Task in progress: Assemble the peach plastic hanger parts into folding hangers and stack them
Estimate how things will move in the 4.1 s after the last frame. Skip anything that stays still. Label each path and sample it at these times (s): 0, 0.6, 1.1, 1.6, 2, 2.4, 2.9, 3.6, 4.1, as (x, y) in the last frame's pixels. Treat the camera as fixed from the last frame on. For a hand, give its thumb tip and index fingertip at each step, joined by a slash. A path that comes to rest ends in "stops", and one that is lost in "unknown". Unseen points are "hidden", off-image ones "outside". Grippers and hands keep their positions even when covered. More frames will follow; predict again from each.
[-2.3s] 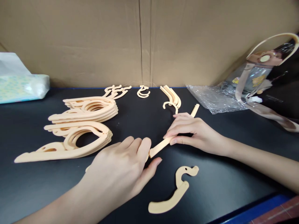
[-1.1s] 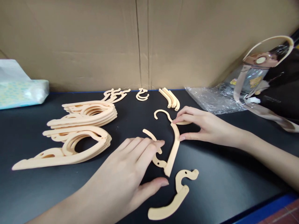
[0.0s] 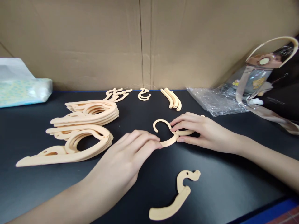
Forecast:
peach folding hanger: (174, 137) (166, 139) (154, 142) (144, 149) (144, 149) (143, 150) (144, 151) (147, 151) (128, 140)
peach hanger clip piece: (182, 192) (182, 192) (182, 192) (182, 192) (203, 180) (201, 165) (195, 143) (190, 138) (192, 137)
left hand: (137, 150)/(161, 149) (151, 150)/(151, 136) (153, 152)/(154, 144) (137, 142)/(142, 141) (137, 143)/(146, 138) (139, 143)/(146, 135) (137, 145)/(149, 137) (144, 145)/(157, 135) (171, 146)/(175, 150)
right hand: (178, 140)/(171, 134) (177, 149)/(167, 140) (177, 159)/(166, 146) (185, 180)/(186, 165) (192, 163)/(191, 176) (190, 162)/(195, 158) (196, 146)/(198, 151) (185, 138)/(186, 140) (191, 139)/(193, 143)

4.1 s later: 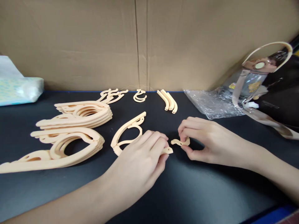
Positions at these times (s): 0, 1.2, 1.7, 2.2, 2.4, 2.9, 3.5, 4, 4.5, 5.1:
peach folding hanger: (119, 144) (120, 145) (121, 143) (122, 142) (122, 142) (121, 142) (121, 143) (123, 143) (147, 162) (158, 153)
peach hanger clip piece: (186, 142) (186, 155) (183, 161) (181, 158) (182, 155) (182, 155) (182, 161) (184, 160) (176, 153) hidden
left hand: (164, 151)/(169, 155) (168, 159)/(174, 159) (169, 159)/(171, 160) (170, 162)/(175, 158) (170, 161)/(175, 156) (171, 161)/(176, 154) (171, 160)/(173, 164) (173, 165)/(174, 154) (150, 137)/(149, 118) (143, 138)/(155, 124)
right hand: (186, 144)/(187, 148) (186, 159)/(186, 163) (196, 165)/(187, 176) (186, 161)/(184, 169) (186, 160)/(186, 164) (188, 158)/(187, 163) (189, 169)/(188, 171) (192, 161)/(189, 171) (195, 154)/(191, 171) (188, 142)/(168, 140)

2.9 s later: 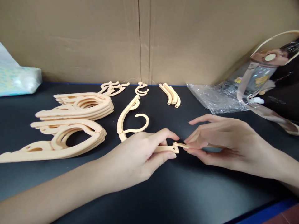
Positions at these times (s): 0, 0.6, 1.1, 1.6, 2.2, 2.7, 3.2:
peach folding hanger: (123, 134) (123, 135) (125, 135) (149, 154) (161, 145) (178, 158) (174, 156)
peach hanger clip piece: (186, 147) (185, 154) (188, 153) (180, 146) hidden hidden hidden
left hand: (174, 153)/(179, 147) (175, 153)/(176, 157) (176, 158)/(178, 147) (152, 130)/(151, 111) (146, 131)/(158, 117) (159, 157)/(169, 138) (167, 167)/(170, 134)
right hand: (192, 151)/(192, 155) (192, 161)/(192, 164) (196, 154)/(193, 164) (199, 147)/(194, 164) (192, 135)/(171, 133) (180, 141)/(168, 124) (176, 157)/(165, 127)

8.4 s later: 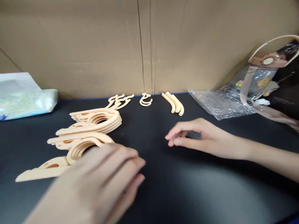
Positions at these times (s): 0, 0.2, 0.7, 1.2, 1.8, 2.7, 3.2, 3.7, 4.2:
peach hanger clip piece: (126, 101) (126, 101) (123, 105) (126, 109) (132, 107) (143, 126) (170, 153) (178, 157) (174, 154)
peach hanger clip piece: (118, 103) (118, 103) (119, 103) (121, 106) (125, 104) (138, 118) (168, 162) (172, 160) (170, 158)
peach hanger hook: (143, 103) (143, 103) (143, 103) (143, 103) (143, 103) (143, 103) (143, 103) (141, 100) (150, 120)
right hand: (173, 143)/(166, 143) (146, 111)/(136, 107) (132, 107)/(124, 106) (134, 110)/(122, 110) (134, 106)/(126, 105) (159, 131)/(144, 134) (178, 142)/(166, 154) (145, 102)/(147, 105) (156, 119)/(159, 123)

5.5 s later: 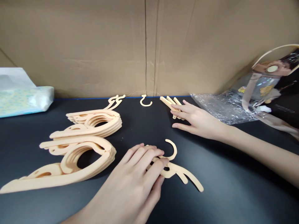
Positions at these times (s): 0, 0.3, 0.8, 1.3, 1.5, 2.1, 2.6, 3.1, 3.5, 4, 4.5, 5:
peach hanger clip piece: (180, 169) (181, 171) (181, 171) (179, 170) (186, 173) stops
peach hanger clip piece: (174, 170) (174, 171) (174, 172) (173, 173) (183, 183) stops
peach hanger hook: (174, 151) (174, 151) (174, 151) (174, 151) (175, 154) (174, 159) (171, 160) (195, 139) (194, 128) (197, 135) (196, 133) (192, 136)
peach curved hanger arm: (168, 105) (166, 116) (177, 138) (178, 139) (178, 139) (178, 139) (178, 139) (181, 142) (183, 144) (178, 155) (168, 145) (159, 149)
peach curved hanger arm: (171, 105) (169, 116) (184, 138) (181, 134) (178, 135) stops
left hand: (160, 171)/(171, 164) (153, 169)/(170, 165) (148, 171)/(170, 166) (142, 165)/(164, 157) (140, 165)/(168, 151) (158, 165)/(168, 160) (163, 170)/(165, 163) (188, 148)/(185, 139) (177, 151)/(185, 143) (177, 153)/(175, 157) (169, 144)/(172, 142) (167, 149)/(165, 154)
right hand: (173, 125)/(169, 114) (176, 136)/(167, 126) (190, 144)/(183, 135) (179, 130)/(177, 127) (177, 147)/(171, 141) (179, 153)/(178, 157) (184, 157)/(181, 159) (194, 154)/(178, 132) (190, 134)/(180, 127) (186, 144)/(178, 135) (188, 145)/(179, 132) (188, 147)/(177, 132)

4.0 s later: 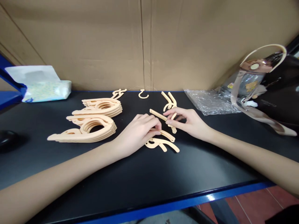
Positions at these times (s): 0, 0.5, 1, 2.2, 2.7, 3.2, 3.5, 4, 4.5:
peach hanger hook: (174, 116) (172, 114) (169, 116) (169, 116) (166, 112) (171, 115) (174, 115) stops
peach curved hanger arm: (161, 133) (154, 125) (147, 128) (147, 127) (148, 127) (147, 126) (147, 127) (144, 128) (148, 127)
left hand: (160, 130)/(158, 133) (152, 121)/(157, 122) (152, 127)/(151, 131) (159, 126)/(158, 130) (161, 131)/(162, 133) (159, 128)/(163, 121) (159, 128)/(164, 122) (157, 127)/(163, 119) (160, 129)/(170, 117)
right hand: (165, 122)/(163, 118) (166, 122)/(163, 115) (165, 123)/(161, 114) (167, 121)/(167, 118) (166, 123)/(165, 122) (166, 123)/(165, 119) (165, 126)/(167, 121) (165, 129)/(167, 122) (166, 122)/(169, 118)

